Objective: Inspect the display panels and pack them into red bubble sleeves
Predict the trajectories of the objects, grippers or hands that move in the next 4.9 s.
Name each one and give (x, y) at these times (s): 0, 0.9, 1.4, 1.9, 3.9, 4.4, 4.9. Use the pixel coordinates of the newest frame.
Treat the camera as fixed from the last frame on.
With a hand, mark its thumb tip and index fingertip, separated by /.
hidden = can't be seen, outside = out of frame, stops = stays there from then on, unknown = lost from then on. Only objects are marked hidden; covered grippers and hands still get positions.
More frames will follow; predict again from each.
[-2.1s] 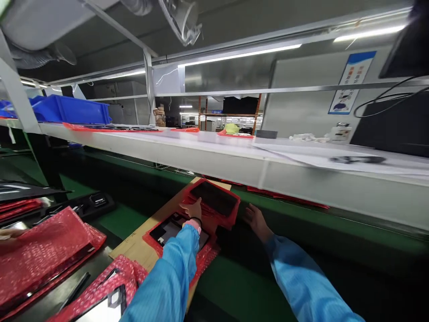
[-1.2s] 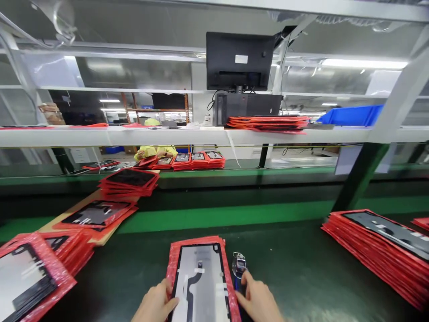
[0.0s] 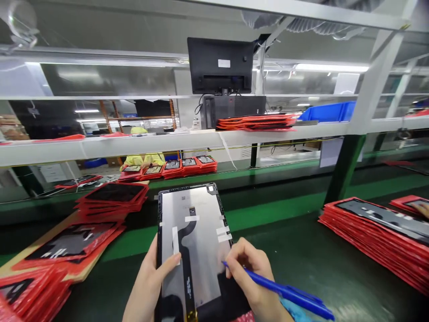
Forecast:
tablet display panel: (195, 255) (187, 257) (191, 261) (198, 261) (200, 246) (200, 247) (191, 252)
blue pen: (278, 290) (289, 278) (275, 276) (283, 264) (279, 284) (285, 281) (281, 290)
left hand: (184, 246)/(170, 224) (167, 246)/(155, 226) (172, 255)/(158, 230) (173, 251)/(165, 225) unknown
right hand: (230, 259)/(233, 271) (264, 252)/(245, 257) (227, 250)/(227, 257) (236, 246)/(233, 242) (244, 270)/(245, 233) (244, 262)/(242, 226) (240, 263)/(235, 230)

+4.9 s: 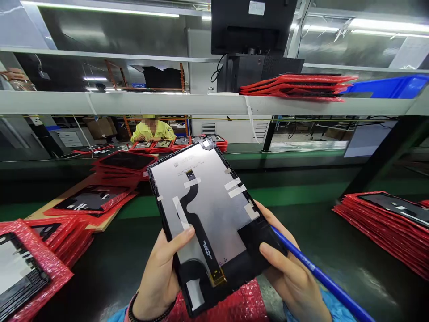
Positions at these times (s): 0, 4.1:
tablet display panel: (208, 221) (141, 292)
blue pen: (318, 273) (289, 290)
left hand: (195, 224)/(186, 211) (133, 292)/(120, 269)
right hand: (265, 238)/(258, 205) outside/(271, 320)

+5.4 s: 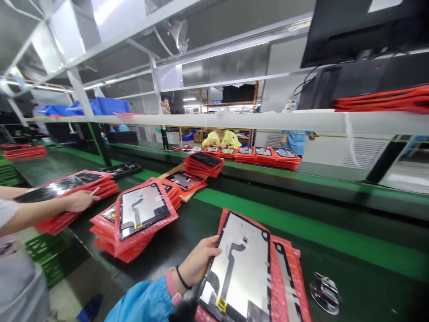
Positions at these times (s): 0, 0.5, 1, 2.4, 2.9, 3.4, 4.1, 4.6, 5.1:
tablet display panel: (240, 268) (191, 261) (191, 256) (182, 252) (189, 242) stops
tablet display panel: (284, 282) (284, 282) (284, 282) (284, 282) (277, 297) (275, 290) (289, 230) (285, 227) (285, 227)
blue pen: outside outside outside outside outside outside (399, 306) (386, 294) (320, 283)
red bubble sleeve: (238, 270) (190, 262) (196, 256) (189, 253) (212, 230) stops
left hand: (226, 257)/(232, 241) (176, 242)/(176, 233) (215, 271)/(211, 273) (193, 287)/(212, 269) (232, 283)/(237, 269) (262, 284)/(259, 256) (269, 225)/(254, 201) (267, 224)/(251, 203) (270, 229)/(255, 205)

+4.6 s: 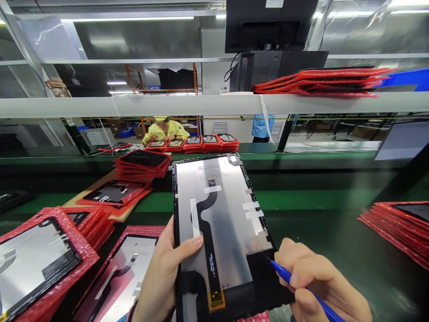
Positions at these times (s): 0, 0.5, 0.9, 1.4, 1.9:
tablet display panel: (220, 234) (220, 236) (226, 237) (229, 242) (220, 241)
blue pen: (308, 293) (257, 288) (246, 290) (249, 291) (350, 279)
left hand: (204, 232)/(191, 206) (208, 237)/(194, 208) (216, 242)/(208, 222) (218, 238)/(211, 220) (206, 240)/(193, 211)
right hand: (304, 292)/(294, 293) (228, 306)/(236, 314) (234, 295)/(242, 315) (238, 294)/(243, 310) (296, 236)/(305, 227)

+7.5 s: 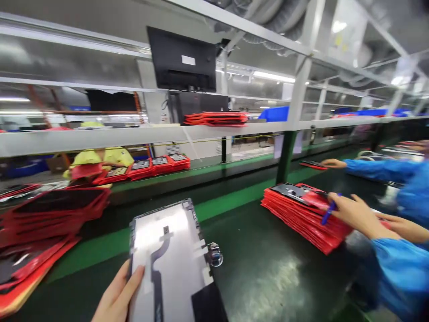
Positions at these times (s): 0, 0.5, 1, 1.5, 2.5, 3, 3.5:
tablet display panel: hidden (170, 250) (142, 247) (143, 251) (149, 237) (149, 237) (163, 236)
blue pen: (330, 210) (246, 235) (206, 238) (215, 228) (206, 220) (201, 245) (219, 248)
clear protective film: hidden hidden hidden hidden (149, 237) (148, 233) (142, 218)
right hand: (319, 196)/(326, 202) (214, 220)/(210, 230) (173, 230)/(189, 235) (179, 229)/(179, 238) (191, 214)/(179, 220) (180, 247)/(174, 224) (193, 244)/(184, 236)

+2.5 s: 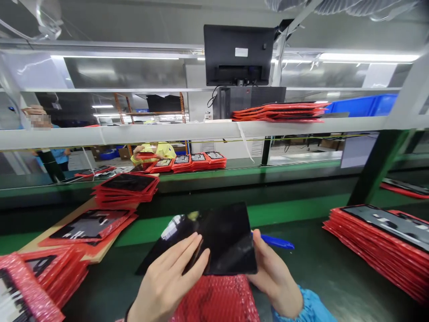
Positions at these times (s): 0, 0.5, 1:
tablet display panel: (204, 241) (207, 243) (220, 245)
blue pen: (275, 241) (275, 278) (299, 290)
clear protective film: (204, 241) (206, 238) (197, 218)
right hand: (255, 229)/(236, 230) (246, 270)/(232, 234) (258, 269)/(242, 251)

